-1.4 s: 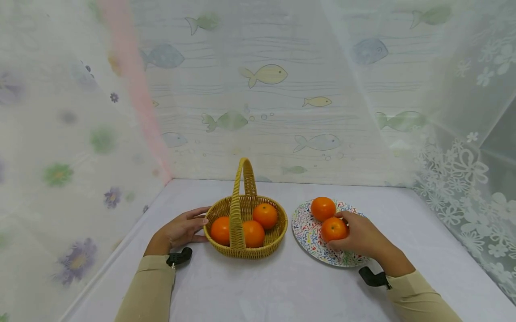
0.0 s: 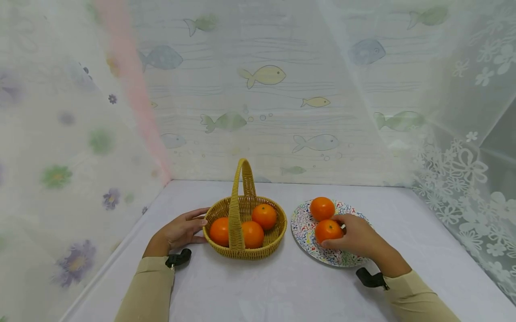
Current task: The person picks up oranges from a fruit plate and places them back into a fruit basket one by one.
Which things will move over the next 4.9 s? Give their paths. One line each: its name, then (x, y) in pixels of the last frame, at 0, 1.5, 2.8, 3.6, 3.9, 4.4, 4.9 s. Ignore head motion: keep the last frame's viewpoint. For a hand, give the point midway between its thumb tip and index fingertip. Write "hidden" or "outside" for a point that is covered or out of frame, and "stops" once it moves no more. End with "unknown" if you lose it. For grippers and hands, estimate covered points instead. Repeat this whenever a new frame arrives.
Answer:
orange: (328, 233) (328, 213) (307, 200) (287, 210) (283, 212) (277, 215) (273, 219)
right hand: (322, 233) (322, 213) (303, 201) (284, 209) (281, 211) (277, 213) (274, 216)

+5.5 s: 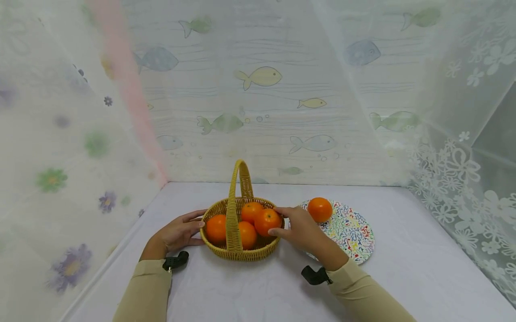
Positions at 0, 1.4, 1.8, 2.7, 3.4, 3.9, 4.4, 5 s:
right hand: (269, 221) (269, 224) (275, 217) (296, 206) (307, 204) (311, 203) stops

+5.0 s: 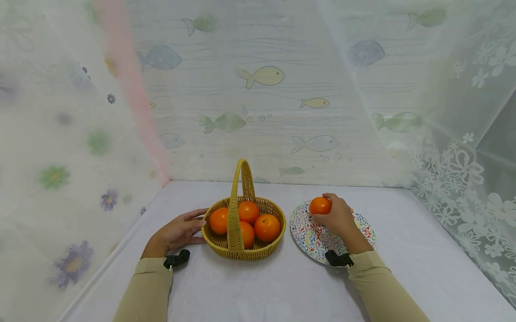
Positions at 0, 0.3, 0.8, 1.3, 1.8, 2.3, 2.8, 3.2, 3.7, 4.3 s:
orange: (321, 207) (321, 207) (319, 204) (314, 201) (306, 200) (302, 202) (294, 205) (283, 209) (270, 209) (252, 211)
right hand: (317, 205) (317, 204) (316, 201) (308, 199) (302, 199) (297, 199) (289, 204) (279, 208) (266, 209) (246, 210)

